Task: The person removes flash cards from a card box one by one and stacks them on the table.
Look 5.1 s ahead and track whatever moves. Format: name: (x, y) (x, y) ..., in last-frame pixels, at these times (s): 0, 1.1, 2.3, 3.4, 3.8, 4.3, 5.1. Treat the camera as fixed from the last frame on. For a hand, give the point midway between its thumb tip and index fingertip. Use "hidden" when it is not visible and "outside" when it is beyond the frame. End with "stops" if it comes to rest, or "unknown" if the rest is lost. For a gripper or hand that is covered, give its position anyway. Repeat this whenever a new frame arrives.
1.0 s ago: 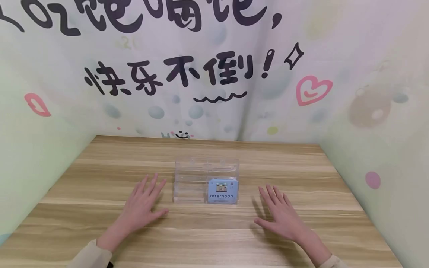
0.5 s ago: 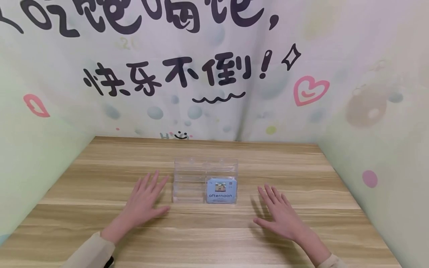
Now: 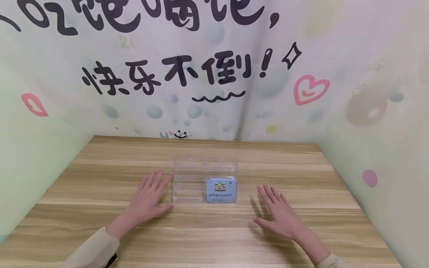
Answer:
right hand: (255, 202) (253, 200) (247, 200) (242, 193) (238, 189) (235, 185) (231, 184)

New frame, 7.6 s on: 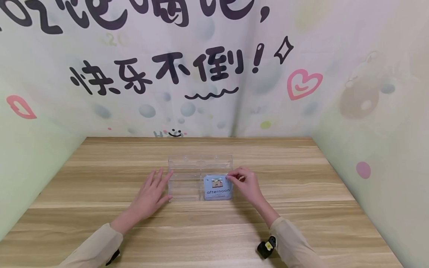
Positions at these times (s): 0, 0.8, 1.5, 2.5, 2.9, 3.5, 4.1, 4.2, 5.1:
blue "afternoon" flash card: (218, 188) (219, 183) (220, 181) (223, 197) (227, 204) (229, 213) (229, 218) (229, 219) (230, 227)
right hand: (226, 176) (230, 173) (232, 172) (234, 185) (237, 191) (239, 198) (239, 203) (239, 204) (239, 210)

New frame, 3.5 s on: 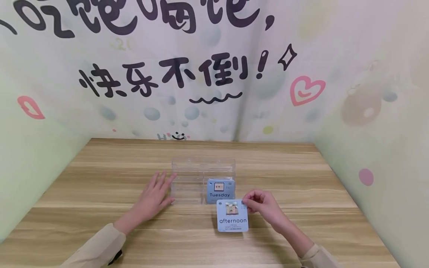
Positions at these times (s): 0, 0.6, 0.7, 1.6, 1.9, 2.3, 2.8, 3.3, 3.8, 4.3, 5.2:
blue "afternoon" flash card: (232, 216) (232, 220) (232, 222) (232, 230) (232, 233) (233, 233) stops
right hand: (242, 201) (242, 206) (241, 207) (241, 213) (240, 216) (241, 217) (241, 218) (239, 221) (240, 223) (242, 221) (241, 212)

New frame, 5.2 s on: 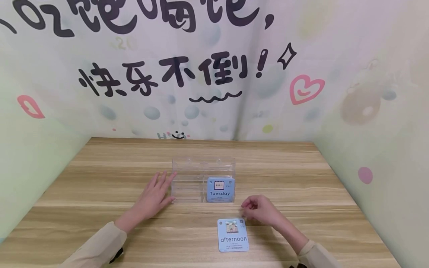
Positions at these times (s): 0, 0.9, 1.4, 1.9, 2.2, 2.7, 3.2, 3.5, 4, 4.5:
right hand: (241, 211) (237, 199) (235, 187) (236, 185) (234, 183) (230, 182) (229, 183) (229, 183) (230, 181) (231, 179)

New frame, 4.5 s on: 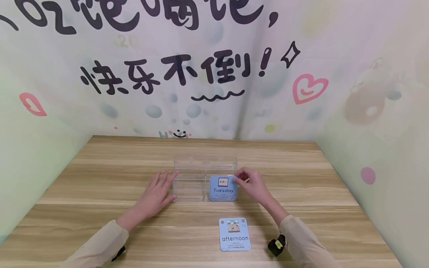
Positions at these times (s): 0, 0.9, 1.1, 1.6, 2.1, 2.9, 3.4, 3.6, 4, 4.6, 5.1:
blue "Tuesday" flash card: (223, 187) (224, 181) (223, 179) (223, 186) (223, 196) (230, 217) (234, 227) (236, 230) (235, 232) stops
right hand: (233, 179) (236, 173) (236, 173) (235, 178) (236, 187) (241, 203) (244, 211) (244, 214) (243, 217) stops

